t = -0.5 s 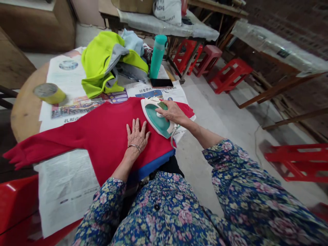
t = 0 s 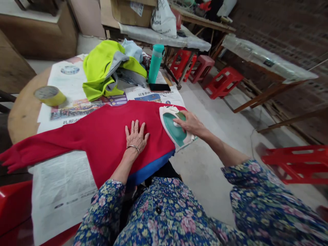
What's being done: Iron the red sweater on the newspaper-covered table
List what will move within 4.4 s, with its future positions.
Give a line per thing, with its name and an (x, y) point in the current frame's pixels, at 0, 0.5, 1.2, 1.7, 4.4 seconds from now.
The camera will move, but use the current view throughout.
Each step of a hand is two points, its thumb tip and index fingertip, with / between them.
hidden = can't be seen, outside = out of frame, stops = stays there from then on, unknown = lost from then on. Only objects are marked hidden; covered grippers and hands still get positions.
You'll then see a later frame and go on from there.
green and white electric iron: (175, 126) (170, 137) (131, 115) (145, 107) (136, 148)
left hand: (146, 133)/(144, 123) (145, 133)/(144, 124) (145, 135)/(147, 128) (145, 135)/(147, 127) (144, 106)/(142, 109)
right hand: (172, 120)/(174, 119) (167, 131)/(167, 127) (133, 115)/(129, 110) (141, 103)/(143, 101) (124, 141)/(123, 137)

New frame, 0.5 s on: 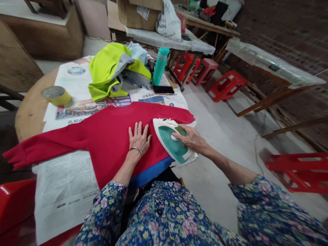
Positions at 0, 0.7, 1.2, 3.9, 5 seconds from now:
green and white electric iron: (173, 140) (135, 116) (149, 109) (139, 149) (141, 142)
left hand: (148, 135)/(147, 125) (148, 137)/(150, 129) (148, 136)/(149, 129) (148, 108)/(145, 111) (148, 131)/(139, 137)
right hand: (170, 134)/(170, 129) (137, 116)/(132, 111) (144, 104)/(147, 103) (127, 143)/(127, 139) (142, 130)/(136, 127)

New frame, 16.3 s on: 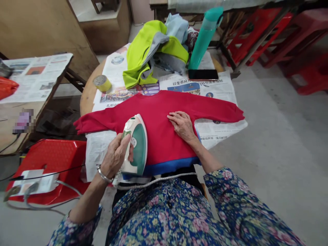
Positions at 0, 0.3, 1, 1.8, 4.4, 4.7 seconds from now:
green and white electric iron: (134, 146) (128, 126) (137, 132) (133, 131) (143, 116) (142, 115)
left hand: (134, 133)/(131, 147) (126, 107)/(122, 117) (140, 118)/(135, 131) (132, 116)/(128, 127) (144, 100)/(139, 108) (144, 99)/(139, 108)

